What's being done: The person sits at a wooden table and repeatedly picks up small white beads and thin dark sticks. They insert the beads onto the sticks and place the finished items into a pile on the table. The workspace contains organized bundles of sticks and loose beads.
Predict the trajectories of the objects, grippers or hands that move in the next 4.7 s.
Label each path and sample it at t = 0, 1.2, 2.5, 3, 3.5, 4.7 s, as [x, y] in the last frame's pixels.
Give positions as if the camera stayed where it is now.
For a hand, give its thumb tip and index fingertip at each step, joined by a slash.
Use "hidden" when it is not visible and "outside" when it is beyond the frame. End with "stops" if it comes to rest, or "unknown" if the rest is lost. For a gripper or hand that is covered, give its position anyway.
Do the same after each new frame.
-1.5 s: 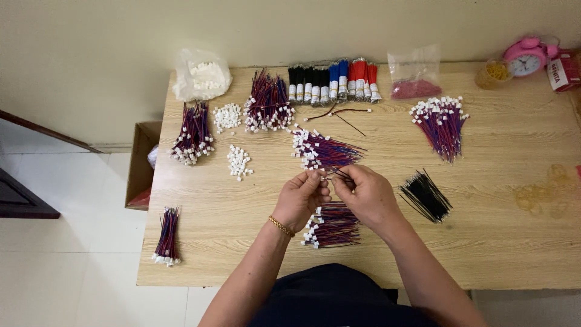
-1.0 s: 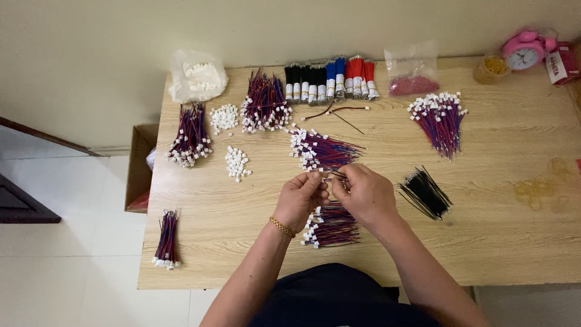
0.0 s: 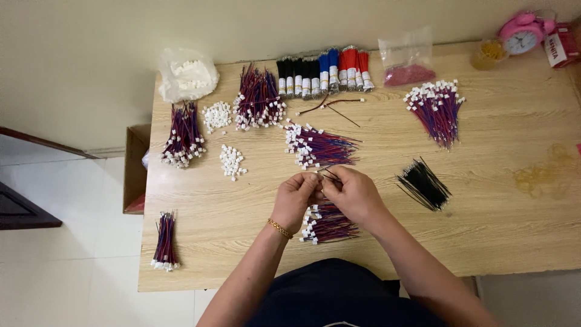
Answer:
red and blue wires with white connector: hidden [325, 169] [320, 180] [321, 180] [322, 182] [333, 186]
few thin black wires: [333, 177] [351, 173] [337, 181] [336, 182] [335, 182] [362, 164]
left hand: [315, 175]/[321, 180] [310, 176]/[310, 171] [316, 180]/[321, 176] [316, 177]/[323, 176] [317, 182]/[322, 181] [315, 176]/[316, 166]
right hand: [320, 184]/[326, 179] [341, 174]/[340, 172] [330, 183]/[333, 185] [329, 181]/[334, 181] [326, 184]/[332, 187] [356, 162]/[355, 166]

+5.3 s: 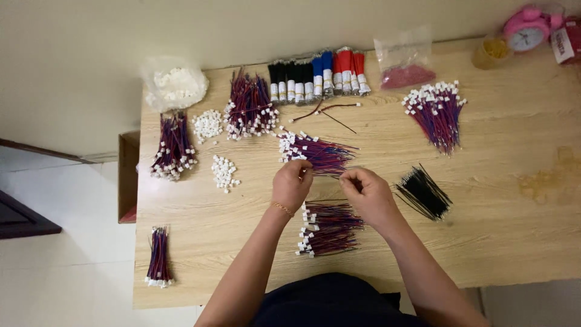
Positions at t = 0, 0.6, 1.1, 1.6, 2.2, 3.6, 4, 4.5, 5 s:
red and blue wires with white connector: [320, 170] [310, 196] [314, 199] [314, 200] hidden hidden hidden hidden hidden
red and blue wires with white connector: hidden hidden hidden hidden hidden [284, 174] [296, 207] [296, 214] [299, 215]
few thin black wires: [343, 179] [322, 197] [326, 201] hidden hidden hidden hidden hidden hidden
small bunch of black wires: hidden hidden hidden hidden [413, 192] [345, 182] [336, 199] [334, 203] [330, 204]
pile of red, blue and black wires with white connectors: [329, 228] [329, 228] [329, 228] [329, 228] [335, 227] [319, 243] stops
left hand: [309, 171]/[310, 167] [305, 194]/[313, 187] [309, 196]/[315, 190] [310, 197]/[315, 192] [344, 250]/[336, 202] [287, 175]/[286, 166] [300, 198]/[302, 190] [300, 196]/[305, 190] [302, 197]/[308, 191]
right hand: [341, 182]/[341, 180] [321, 198]/[325, 197] [322, 200]/[329, 203] [319, 199]/[324, 199] [402, 200]/[412, 196] [335, 187]/[334, 187] [322, 204]/[323, 202] [321, 204]/[323, 201] [317, 208]/[322, 203]

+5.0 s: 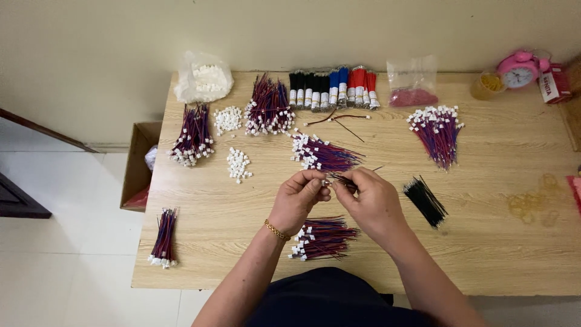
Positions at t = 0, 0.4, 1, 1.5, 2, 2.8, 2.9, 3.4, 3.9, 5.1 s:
red and blue wires with white connector: [325, 182] [329, 183] [330, 191] [324, 203] [332, 204] hidden hidden hidden hidden hidden
red and blue wires with white connector: hidden hidden hidden hidden [329, 169] [334, 175] [333, 178] [331, 179] [332, 182] [328, 186]
small bunch of black wires: [348, 183] [347, 184] [341, 193] [354, 181] [370, 178] [356, 179] [355, 181] [352, 181] [355, 182] [344, 183]
left hand: [318, 180]/[324, 177] [321, 183]/[325, 179] [322, 194]/[325, 192] [311, 204]/[310, 203] [322, 167]/[323, 162] [335, 175]/[334, 169] [332, 177]/[331, 172] [327, 179]/[330, 177] [327, 180]/[334, 177] [323, 184]/[328, 183]
right hand: [336, 185]/[340, 182] [337, 186]/[344, 183] [331, 197]/[333, 197] [347, 183]/[346, 187] [362, 175]/[363, 180] [341, 180]/[344, 178] [339, 183]/[342, 179] [338, 181]/[339, 179] [340, 184]/[342, 182] [333, 186]/[336, 188]

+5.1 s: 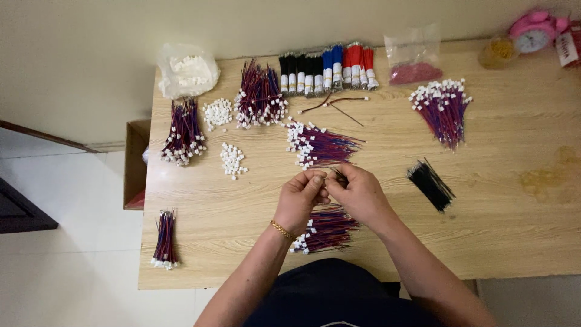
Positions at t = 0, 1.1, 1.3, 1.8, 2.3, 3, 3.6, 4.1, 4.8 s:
red and blue wires with white connector: [325, 180] [327, 198] [327, 198] [327, 198] [327, 198] [327, 198] hidden hidden hidden
red and blue wires with white connector: hidden [308, 162] [302, 157] [324, 176] [323, 174] [323, 176] [323, 178] [324, 180] [319, 192]
small bunch of black wires: [340, 178] [363, 163] [358, 166] [346, 181] [351, 178] [349, 179] [346, 180] [345, 181] [332, 191]
left hand: [320, 178]/[325, 176] [301, 165]/[298, 161] [296, 160]/[294, 156] [323, 177]/[321, 171] [316, 176]/[318, 168] [318, 180]/[321, 172] [318, 181]/[319, 168] [320, 183]/[320, 169] [316, 195]/[317, 186]
right hand: [328, 181]/[332, 183] [353, 165]/[353, 165] [346, 164]/[344, 165] [333, 183]/[332, 179] [336, 182]/[338, 178] [334, 181]/[335, 177] [331, 183]/[336, 179] [332, 182]/[338, 180] [322, 195]/[326, 194]

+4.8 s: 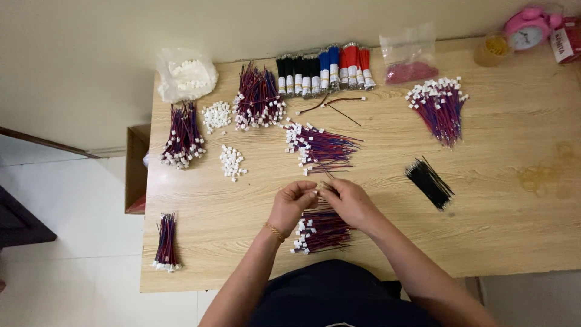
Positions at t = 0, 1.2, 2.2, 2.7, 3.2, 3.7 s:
red and blue wires with white connector: hidden [318, 153] [326, 171] stops
small bunch of black wires: [330, 189] [367, 162] [350, 175] [348, 177] stops
left hand: [315, 194]/[315, 185] [305, 154]/[307, 148] [324, 174]/[326, 171] [316, 173]/[320, 166] [319, 179]/[321, 165] [320, 178]/[321, 163]
right hand: [321, 192]/[324, 191] [366, 160]/[362, 163] [336, 178]/[335, 172] [333, 172]/[334, 170] [335, 178]/[337, 175] [336, 177]/[337, 177]

